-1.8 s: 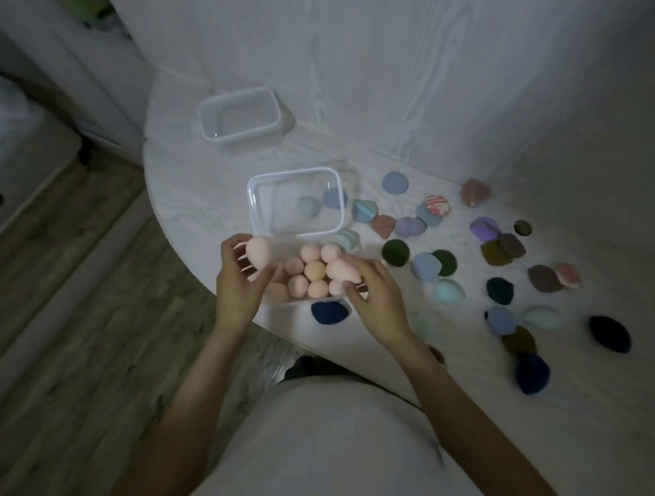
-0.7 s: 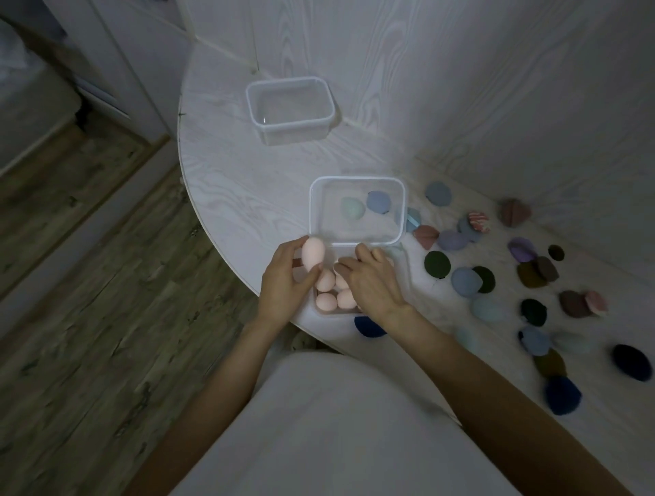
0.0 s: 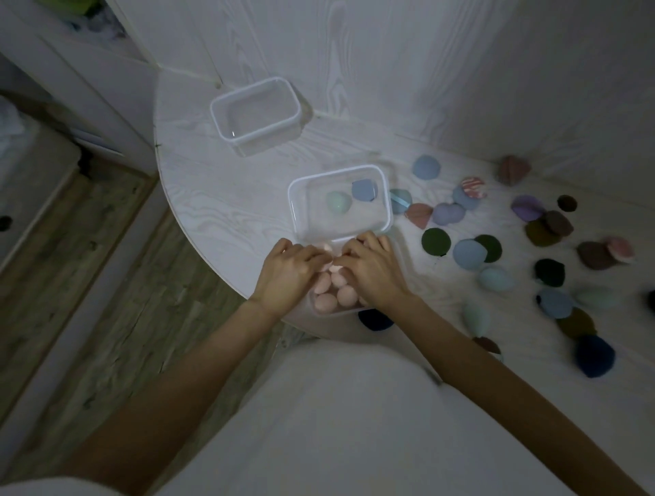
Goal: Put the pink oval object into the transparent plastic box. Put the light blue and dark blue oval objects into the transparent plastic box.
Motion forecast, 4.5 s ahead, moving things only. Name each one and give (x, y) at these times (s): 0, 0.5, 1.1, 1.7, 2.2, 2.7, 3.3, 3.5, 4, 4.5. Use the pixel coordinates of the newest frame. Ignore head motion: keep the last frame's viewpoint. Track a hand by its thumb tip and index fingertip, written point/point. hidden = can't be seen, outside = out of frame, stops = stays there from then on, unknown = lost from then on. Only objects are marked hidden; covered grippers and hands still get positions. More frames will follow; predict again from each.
transparent plastic box with hinged lid: (350, 274) (350, 274) (350, 274) (342, 263) (342, 262) (335, 185) (351, 136) stops
pink oval sponge: (324, 253) (323, 195) (322, 125) stops
pink oval sponge: (336, 266) (337, 204) (338, 124) stops
transparent plastic box with hinged lid: (258, 116) (258, 116) (258, 116) (258, 116) (258, 116) (258, 116) (258, 116) (258, 116) (245, 115) (270, 238)
left hand: (313, 268)/(320, 264) (329, 263)/(322, 268) (294, 216)/(284, 205) (314, 262)/(286, 236) (318, 270)/(301, 244) (303, 199)/(279, 180) (307, 137)/(301, 129) (238, 126)/(218, 119) (209, 138)/(208, 136) (214, 215)/(221, 207)
right hand: (345, 268)/(341, 268) (343, 266)/(341, 270) (394, 205)/(400, 182) (360, 287)/(366, 251) (358, 296)/(355, 246) (355, 213)/(376, 163) (367, 152)/(385, 127) (325, 132)/(325, 99) (268, 112)/(280, 83) (279, 214)/(296, 227)

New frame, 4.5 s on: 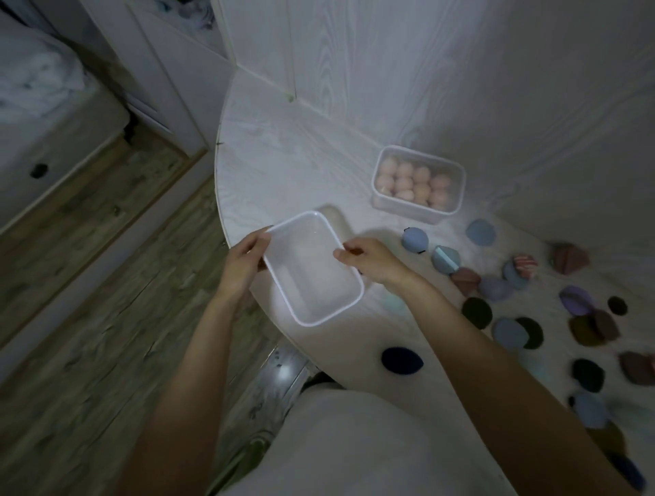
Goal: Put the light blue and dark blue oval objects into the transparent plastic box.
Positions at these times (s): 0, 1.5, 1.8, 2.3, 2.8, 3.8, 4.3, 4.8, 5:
transparent plastic box with hinged lid: (313, 268) (321, 264) (335, 252) (325, 260) (337, 257) (358, 238) (361, 244) stops
light blue oval sponge: (391, 247) (391, 247) (391, 247) (391, 247) (391, 247) (391, 247) (391, 247) (373, 249) (366, 250)
light blue oval sponge: (393, 302) (393, 302) (393, 302) (393, 302) (404, 296) (425, 286) (430, 283) (430, 283) (435, 287)
left hand: (267, 235)/(274, 227) (313, 264)/(282, 227) (328, 298)/(308, 238) (259, 226)/(268, 228) (289, 240)/(262, 230) (308, 244)/(307, 215) (322, 248)/(312, 216) (404, 265)/(411, 249) (407, 254)/(414, 242)
right hand: (332, 251)/(345, 266) (356, 235)/(356, 257) (368, 224)/(368, 233) (356, 273)/(351, 237) (357, 286)/(377, 263) (418, 299)/(423, 282) (426, 329)/(435, 307) (413, 286)/(420, 274) (418, 289)/(433, 292)

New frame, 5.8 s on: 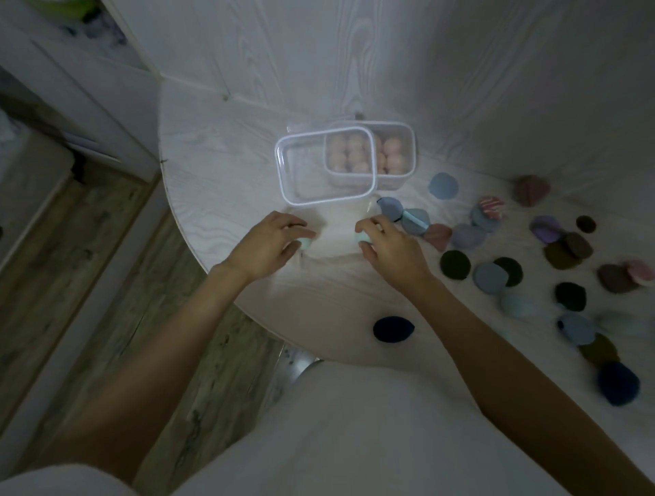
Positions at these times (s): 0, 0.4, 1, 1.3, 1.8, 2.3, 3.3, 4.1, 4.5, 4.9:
transparent plastic box with hinged lid: (334, 231) (361, 232) (358, 239) (356, 239) (358, 244) (361, 231) (369, 240) (365, 236) (380, 247) (383, 248)
light blue oval sponge: (304, 242) (336, 252) (334, 267) (336, 265) (338, 276) (336, 256) hidden hidden hidden hidden
light blue oval sponge: (363, 237) (391, 239) (393, 238) (391, 240) (387, 234) (352, 251) (364, 268) hidden hidden hidden
light blue oval sponge: (504, 341) (504, 341) (504, 341) (504, 341) (504, 341) (504, 341) (504, 341) (378, 264) (401, 275) (405, 275)
light blue oval sponge: (517, 304) (517, 304) (517, 304) (517, 304) (517, 304) (517, 304) (517, 304) (517, 304) (504, 296) (490, 287)
left hand: (293, 243)/(309, 233) (334, 257)/(341, 244) (347, 269)/(335, 255) (333, 256)/(336, 257) (332, 292)/(339, 267) (325, 274)/(333, 248) (356, 282)/(358, 263) (358, 283)/(370, 253) (369, 289)/(387, 268) (374, 282)/(392, 261)
right hand: (365, 243)/(361, 234) (393, 241)/(392, 234) (396, 246)/(390, 234) (395, 247)/(390, 236) (390, 239)/(388, 226) (358, 252)/(348, 243) (476, 325)/(495, 311) (385, 249)/(389, 258) (512, 305)/(506, 285) (486, 294)/(499, 276)

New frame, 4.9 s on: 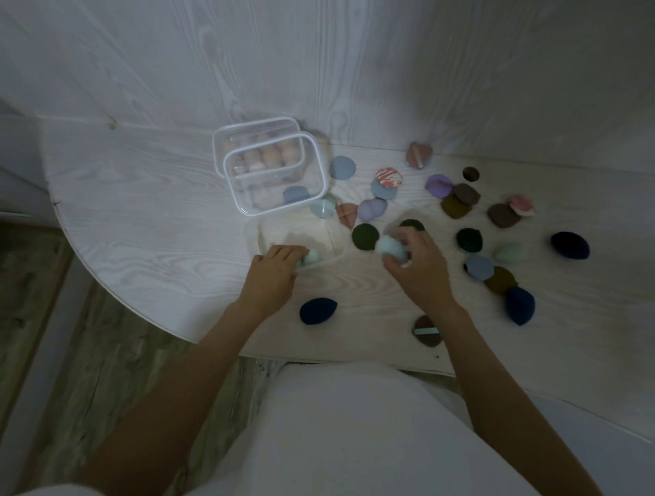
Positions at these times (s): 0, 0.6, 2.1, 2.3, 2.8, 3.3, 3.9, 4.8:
light blue oval sponge: (391, 248) (325, 251) (329, 249) stops
dark blue oval sponge: (318, 311) (318, 311) (318, 311) (325, 308) (334, 305) (393, 277) (408, 281) (272, 233)
dark blue oval sponge: (519, 305) (519, 305) (519, 305) (519, 305) (519, 305) (519, 305) (524, 305) (331, 229)
left hand: (290, 272)/(303, 247) (306, 276)/(304, 259) (305, 254)/(309, 244) (330, 302)/(333, 292) (335, 319)/(339, 290) (405, 285)/(400, 266) (418, 291)/(422, 269) (271, 240)/(264, 222)
right hand: (385, 255)/(392, 237) (330, 241)/(329, 243) (335, 234)/(329, 230) (375, 253)/(368, 250) (411, 299)/(404, 284) (500, 252)/(499, 233) (506, 316)/(528, 297) (335, 241)/(335, 216)

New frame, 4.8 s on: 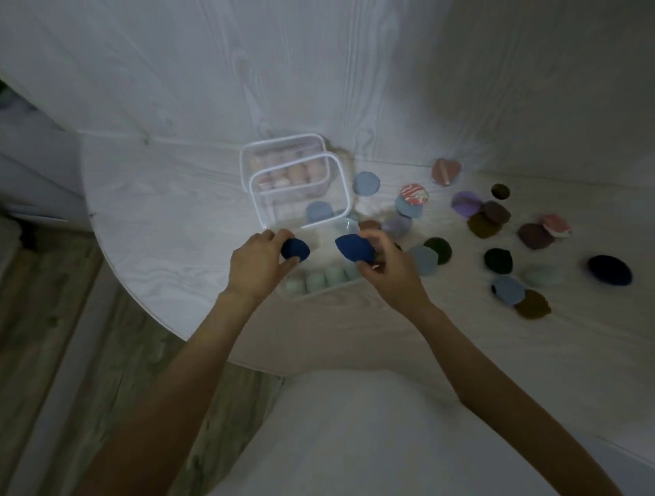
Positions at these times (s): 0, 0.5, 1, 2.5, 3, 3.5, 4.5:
dark blue oval sponge: (295, 250) (304, 259) (303, 271) (321, 271) hidden hidden hidden
dark blue oval sponge: (355, 248) (353, 249) (321, 247) (330, 271) stops
dark blue oval sponge: (610, 270) (610, 270) (610, 270) (594, 267) (448, 258) (336, 247) (388, 273)
left hand: (295, 257)/(288, 240) (307, 264)/(303, 253) (299, 276)/(304, 268) (449, 312)/(457, 289) (369, 278)/(352, 257) (340, 296)/(326, 260) (331, 298)/(324, 248)
right hand: (359, 261)/(360, 236) (353, 252)/(360, 235) (323, 250)/(329, 240) (604, 281)/(604, 256) (452, 279)/(461, 250) (340, 256)/(340, 237) (406, 229)/(395, 210)

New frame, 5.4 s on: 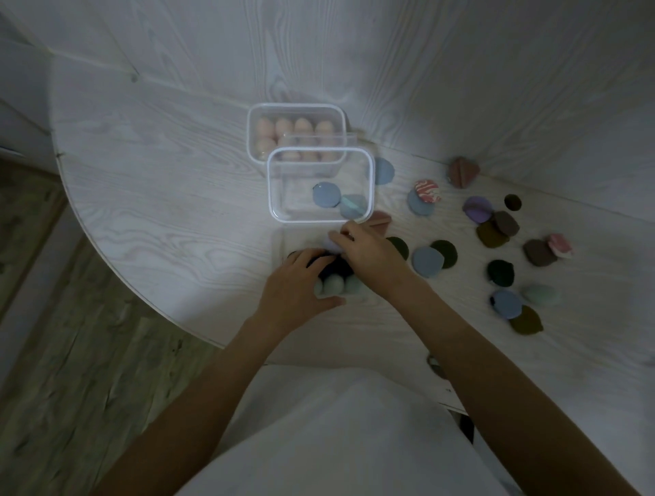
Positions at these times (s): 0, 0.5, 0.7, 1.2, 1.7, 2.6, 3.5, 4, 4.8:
transparent plastic box with hinged lid: (322, 258) (326, 260) (349, 262) (387, 264) (382, 264) (384, 260) (364, 297) (352, 288) (338, 275)
light blue oval sponge: (541, 295) (541, 295) (541, 295) (492, 280) (429, 263) (382, 243) hidden hidden hidden
dark blue oval sponge: hidden hidden hidden hidden (364, 258) (350, 270) stops
lavender oval sponge: (335, 242) (341, 244) (374, 242) (374, 242) (374, 242) hidden hidden hidden hidden
left hand: (342, 302)/(331, 257) (348, 306)/(338, 263) (363, 306)/(355, 263) (404, 306)/(393, 262) (364, 305)/(363, 257) (356, 246)/(353, 227) (328, 246)/(332, 239) (336, 284)/(322, 240) (301, 263)/(292, 243)
right hand: (353, 261)/(343, 245) (342, 261)/(352, 256) (400, 260)/(402, 249) (527, 305)/(537, 273) (429, 266)/(434, 255) (404, 232)/(397, 228) (419, 290)/(406, 273) (346, 332)/(361, 267) (374, 279)/(390, 257)

